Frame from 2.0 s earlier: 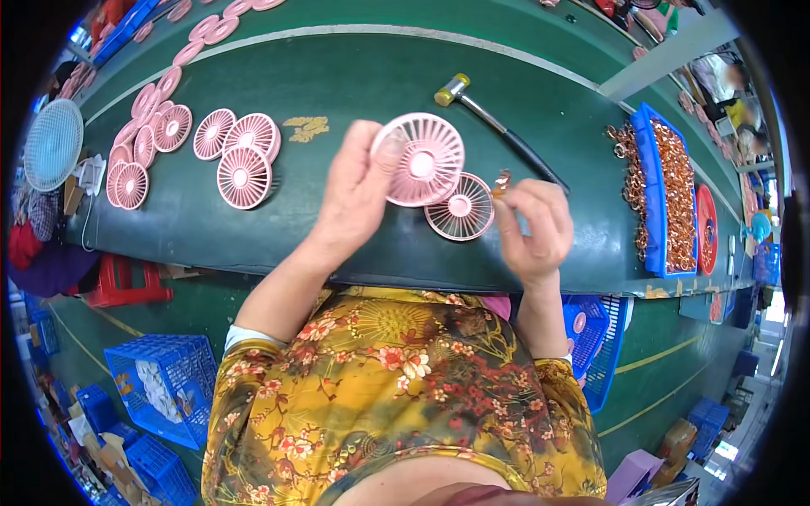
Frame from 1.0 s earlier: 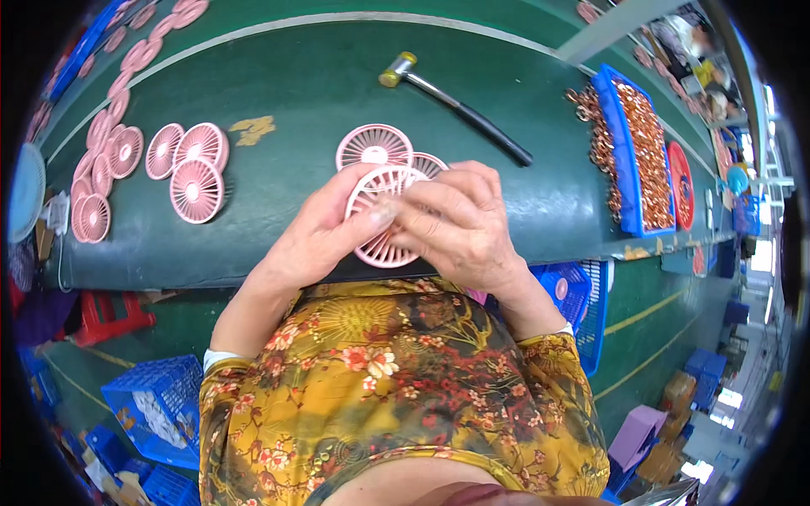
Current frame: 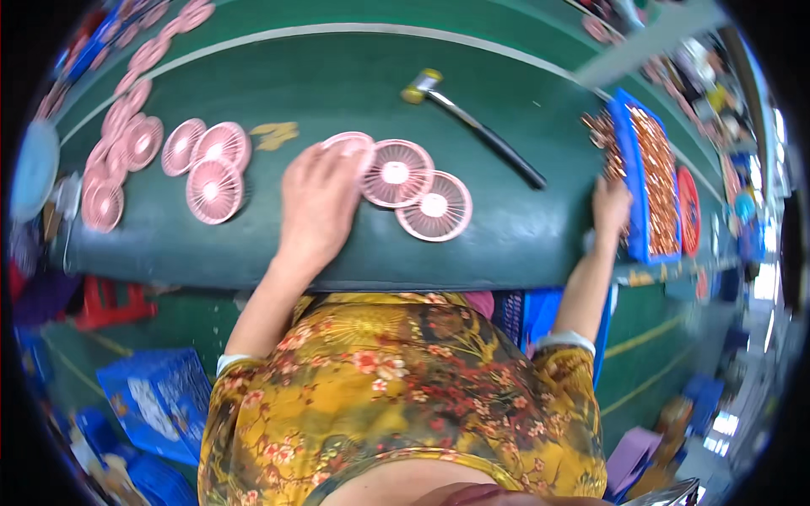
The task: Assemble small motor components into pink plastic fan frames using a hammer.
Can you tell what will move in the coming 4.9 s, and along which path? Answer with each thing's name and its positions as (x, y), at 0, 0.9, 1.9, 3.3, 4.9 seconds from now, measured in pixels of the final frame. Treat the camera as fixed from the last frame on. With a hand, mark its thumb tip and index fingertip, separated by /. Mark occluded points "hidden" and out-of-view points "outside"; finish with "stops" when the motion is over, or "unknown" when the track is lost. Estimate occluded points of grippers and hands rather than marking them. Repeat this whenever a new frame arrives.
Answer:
pink fan grille: (347, 157) (332, 171) stops
pink fan grille: (214, 191) (228, 193) (421, 186) (517, 205) (518, 208)
pink fan grille: (221, 147) (221, 147) (221, 147) (221, 147) (238, 158)
copper ring: hidden (570, 169) (431, 190) hidden hidden
left hand: (353, 184)/(360, 154) (232, 193)/(218, 191) (409, 203)/(403, 185) (505, 238)/(524, 213) (234, 153)/(229, 163)
right hand: (599, 179)/(611, 184) (563, 181)/(569, 175) (419, 206)/(434, 201) (606, 171)/(608, 177) (514, 191)/(526, 189)

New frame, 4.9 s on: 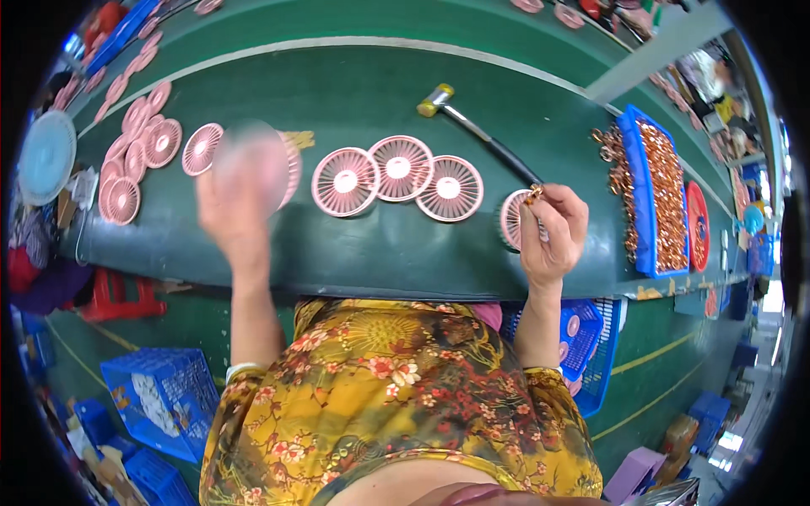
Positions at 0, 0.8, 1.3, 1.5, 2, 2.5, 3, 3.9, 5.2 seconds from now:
pink fan grille: (251, 164) (389, 195) (384, 209) (401, 256) (279, 175) (267, 189) stops
pink fan grille: (286, 171) (286, 171) (286, 171) (286, 171) (286, 171) (222, 180) (225, 167) (390, 193) (327, 198)
copper ring: (534, 195) (398, 200) (390, 207) (397, 258) hidden hidden hidden hidden hidden
copper ring: hidden hidden hidden hidden hidden hidden (521, 182) (395, 198) hidden
left hand: (247, 160)/(242, 169) (380, 191)/(372, 162) (365, 197)/(372, 169) (389, 241)/(399, 207) (286, 193)/(276, 164) (243, 186)/(223, 170) (214, 174)/(212, 162) (374, 209)/(375, 184) (325, 216)/(305, 190)
right hand: (518, 203)/(529, 200) (403, 220)/(406, 214) (393, 226)/(402, 199) (404, 272)/(408, 244) (606, 167)/(618, 171) (608, 179)/(612, 187) (509, 195)/(522, 190) (392, 212)/(400, 210) (469, 180)/(478, 149)

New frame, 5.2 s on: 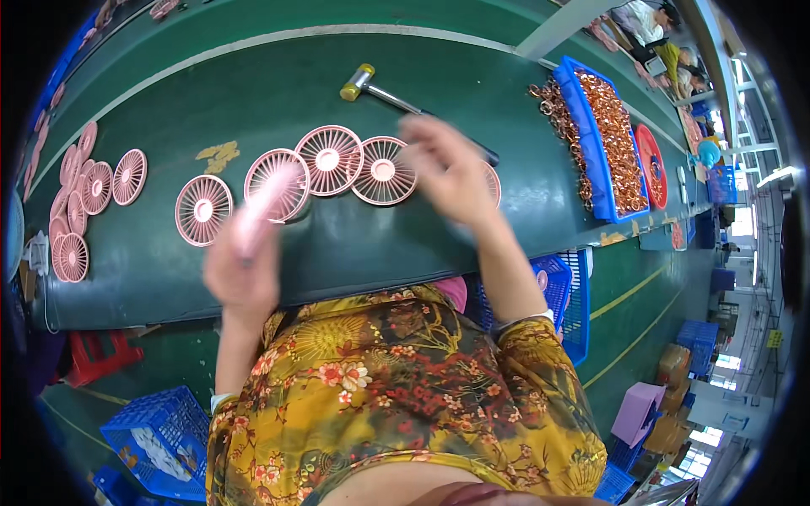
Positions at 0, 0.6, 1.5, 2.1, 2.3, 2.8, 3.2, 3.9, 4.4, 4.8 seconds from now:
yellow-faced mallet with black handle: (411, 110) (411, 110) (411, 110) (411, 110) (411, 110) (411, 110) (411, 110) (411, 110) (411, 110) (429, 108)
pink fan grille: (265, 206) (167, 232) stops
pink fan grille: (129, 176) (129, 176) (107, 174) (333, 168) (329, 181) (318, 187) (327, 183) (341, 236) (141, 222) (134, 236)
copper ring: hidden hidden (487, 137) (347, 199) (343, 206) (343, 181) (344, 181) hidden hidden hidden
left hand: (266, 226)/(239, 203) (138, 200)/(122, 186) (99, 168)/(91, 158) (308, 199)/(326, 174) (308, 191)/(311, 168) (324, 215)/(308, 188) (337, 214)/(311, 187) (337, 240)/(332, 197) (150, 224)/(130, 215) (139, 238)/(132, 227)
right hand: (410, 158)/(415, 125) (532, 118)/(534, 127) (482, 150)/(488, 146) (343, 213)/(352, 206) (344, 218)/(352, 214) (336, 201)/(346, 195) (337, 196)/(351, 186) (348, 258)/(335, 227) (474, 137)/(480, 118) (463, 124)/(477, 119)

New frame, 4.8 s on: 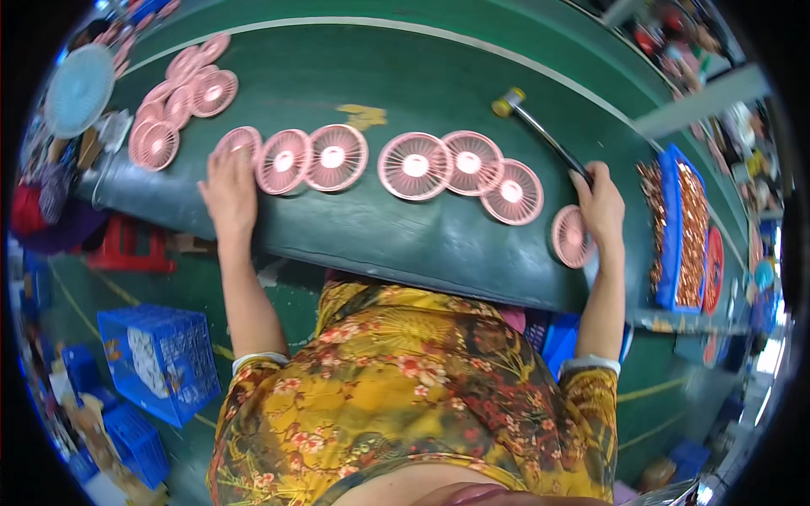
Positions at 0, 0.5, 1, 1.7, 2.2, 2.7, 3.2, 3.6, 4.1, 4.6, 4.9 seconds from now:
yellow-faced mallet with black handle: (559, 151) (607, 275) (600, 306) (559, 312) (617, 288) (561, 261) (616, 249) (551, 249) (466, 233) (473, 223) (435, 210)
pink fan grille: (415, 166) (415, 166) (415, 166) (415, 166) (415, 166) (415, 166) (415, 166) (419, 174) (429, 185) (460, 95) (460, 95)
pink fan grille: (470, 163) (470, 163) (470, 163) (470, 163) (470, 163) (470, 163) (485, 185) (496, 189) stops
pink fan grille: (511, 192) (511, 192) (511, 192) (517, 191) (526, 205) (525, 205) (551, 193) stops
pink fan grille: (572, 237) (572, 237) (573, 235) (590, 229) stops
pink fan grille: (333, 157) (333, 157) (333, 157) (333, 157) (333, 157) (333, 157) (333, 157) (333, 157) (333, 157) (357, 171) (387, 174)
left hand: (243, 156)/(236, 144) (509, 232)/(533, 189) (562, 258)/(591, 192) (501, 208)/(550, 145) (515, 226)/(551, 150) (497, 220)/(534, 141) (470, 210)/(503, 131) (411, 202)/(444, 111) (423, 213)/(434, 113) (350, 201)/(352, 113) (373, 209)/(367, 111)
right hand: (576, 175)/(588, 175) (598, 310)/(593, 298) (586, 339)/(593, 323) (554, 349)/(558, 330) (579, 328)/(597, 301) (556, 302)/(567, 276) (585, 313)/(595, 283) (546, 299)/(556, 271) (503, 277)/(508, 244) (503, 267)/(505, 241) (480, 254)/(482, 223)

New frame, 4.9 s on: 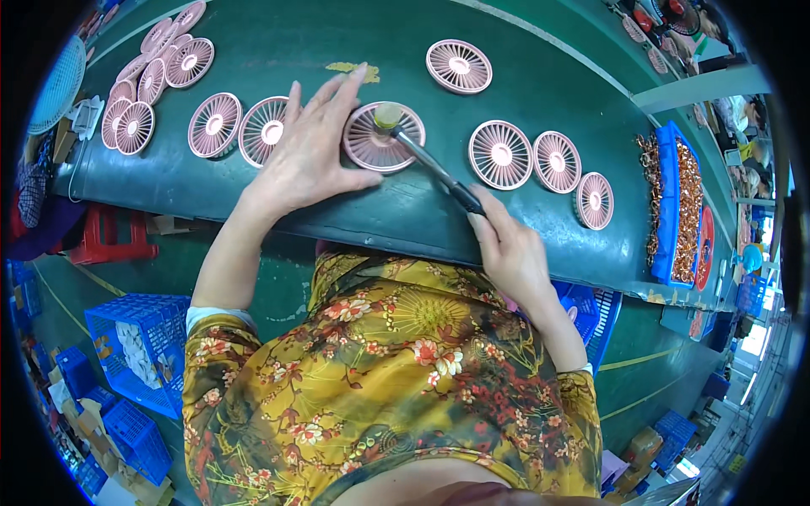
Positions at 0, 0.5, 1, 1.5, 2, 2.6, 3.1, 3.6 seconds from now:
yellow-faced mallet with black handle: (442, 175) (436, 153) (396, 172) (358, 234) (368, 163) (587, 181) (522, 34) (493, 26)
pink fan grille: (458, 66) (458, 66) (458, 66) (458, 66) (458, 66) (458, 66) outside outside
pink fan grille: (501, 154) (501, 154) (501, 154) (501, 154) (501, 154) (501, 154) (521, 13) outside
pink fan grille: (557, 162) (557, 162) (557, 162) (557, 162) (557, 162) (557, 162) outside outside
pink fan grille: (594, 201) (594, 201) (594, 201) (594, 201) (594, 201) (594, 201) (563, 32) outside
pink fan grille: (383, 137) (417, 109) (417, 109) (417, 109) (417, 109) (417, 109) outside hidden
pink fan grille: (268, 132) (321, 151) (326, 152) (376, 72) (376, 72) (376, 72) outside hidden
pink fan grille: (214, 125) (214, 125) (214, 125) (215, 125) (299, 149) (374, 139) outside outside
left hand: (366, 175)/(361, 68) (342, 188)/(315, 86) (351, 183)/(289, 83) (243, 137)/(184, 100) (325, 180)/(271, 96) (376, 192)/(377, 107) (476, 33)/(487, 15) outside
right hand: (484, 222)/(485, 190) (478, 218)/(476, 179) (439, 213)/(430, 176) (415, 246)/(403, 217) (424, 205)/(413, 166) (572, 213)/(587, 206) (537, 63)/(553, 59) (511, 48)/(525, 44)

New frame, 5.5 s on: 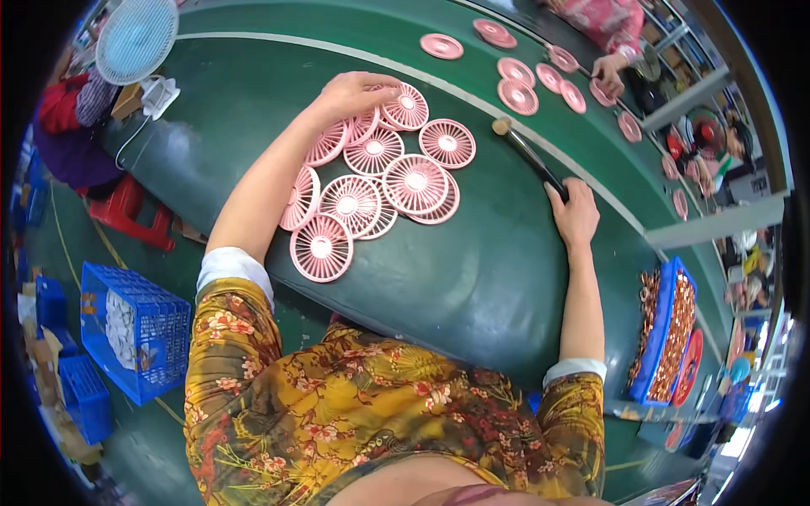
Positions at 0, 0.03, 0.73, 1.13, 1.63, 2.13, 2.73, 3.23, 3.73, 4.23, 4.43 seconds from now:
yellow-faced mallet with black handle: (534, 162) (536, 163) (597, 283) stops
pile of pink fan grilles: (367, 171) (371, 170) (389, 156) (383, 135) (419, 161) stops
handful of copper rings: hidden hidden hidden hidden hidden (670, 318) (681, 337) (662, 295) (646, 303) stops
left hand: (400, 95)/(398, 86) (404, 96)/(402, 88) (346, 238)/(360, 193) (337, 180)/(341, 159) (635, 304)/(647, 307) (673, 306)/(673, 286) (689, 326)/(690, 316) (654, 286)/(656, 277) (626, 301)/(627, 287) (522, 299)/(531, 294) (528, 304)/(535, 298)
right hand: (551, 187)/(566, 190) (551, 188)/(566, 191) (628, 292)/(631, 296) (666, 332)/(677, 341) (671, 330)/(669, 338) (676, 321)/(672, 323) (690, 332)/(689, 323) (655, 289)/(654, 287) (654, 299)/(654, 299) (651, 284)/(648, 287) (637, 270)/(640, 270)

